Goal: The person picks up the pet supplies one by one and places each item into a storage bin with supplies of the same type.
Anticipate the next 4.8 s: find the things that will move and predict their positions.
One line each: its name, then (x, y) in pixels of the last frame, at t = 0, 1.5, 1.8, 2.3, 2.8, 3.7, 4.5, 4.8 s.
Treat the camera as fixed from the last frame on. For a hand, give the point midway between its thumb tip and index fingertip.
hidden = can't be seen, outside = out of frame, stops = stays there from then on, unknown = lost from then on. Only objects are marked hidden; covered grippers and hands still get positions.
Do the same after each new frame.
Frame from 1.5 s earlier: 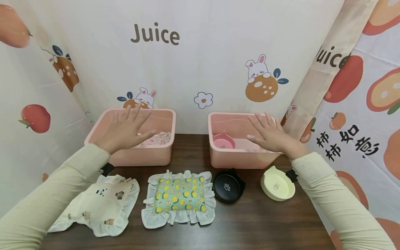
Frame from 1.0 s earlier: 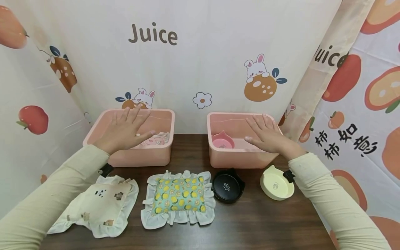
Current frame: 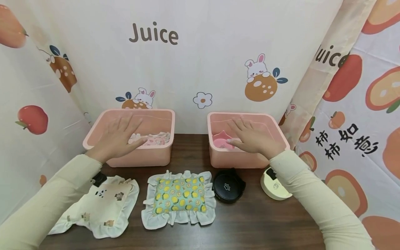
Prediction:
left hand: (143, 128) (88, 170) (88, 176) (96, 187) (101, 201) (102, 203) (100, 202) (97, 200)
right hand: (229, 133) (160, 140) stops

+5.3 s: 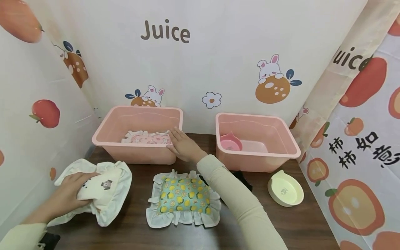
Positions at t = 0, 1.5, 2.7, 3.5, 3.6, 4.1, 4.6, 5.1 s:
cream bear-print ruffled pillow: (93, 190) (121, 117) (143, 126) (145, 131) stops
left hand: (94, 189) (121, 118) (145, 124) (150, 132) (150, 133) (152, 135) stops

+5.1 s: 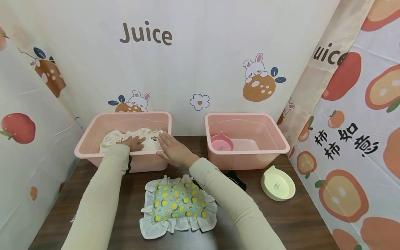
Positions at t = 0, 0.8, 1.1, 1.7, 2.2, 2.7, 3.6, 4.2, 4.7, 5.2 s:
lemon-print ruffled pillow: (179, 204) (179, 204) (179, 204) (179, 204) (179, 204) (179, 204) (179, 204) (179, 202) (163, 208) (159, 209)
left hand: (142, 142) (143, 141) (142, 140) (137, 136) (135, 143) (143, 167) (166, 195) (172, 203) (157, 210) (158, 211)

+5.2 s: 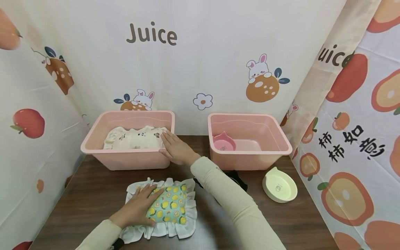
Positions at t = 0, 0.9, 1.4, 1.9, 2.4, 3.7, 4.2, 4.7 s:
lemon-print ruffled pillow: (160, 206) (161, 205) (152, 209) (133, 211) (117, 201) (109, 150) (114, 131) (121, 126)
left hand: (159, 208) (166, 207) (158, 210) (138, 212) (121, 203) (108, 153) (115, 131) (124, 125)

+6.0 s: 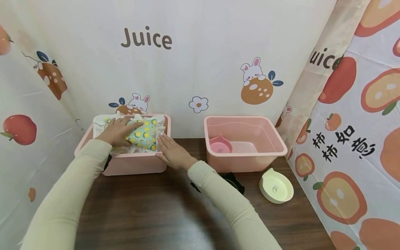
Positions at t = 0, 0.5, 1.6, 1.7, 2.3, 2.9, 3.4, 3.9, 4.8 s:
left hand: (135, 134) (138, 138) (143, 140) (144, 139) (144, 141) (145, 141) (145, 138) (144, 134) (177, 131)

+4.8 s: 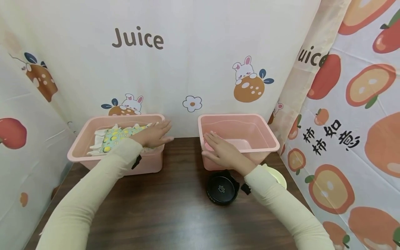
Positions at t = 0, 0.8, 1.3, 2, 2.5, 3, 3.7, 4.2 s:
left hand: (171, 131) (203, 138) (212, 140) (216, 141) (215, 142) unknown
right hand: (203, 145) (236, 178) (241, 193) (239, 197) (234, 196) (229, 195) (217, 202) (215, 203)

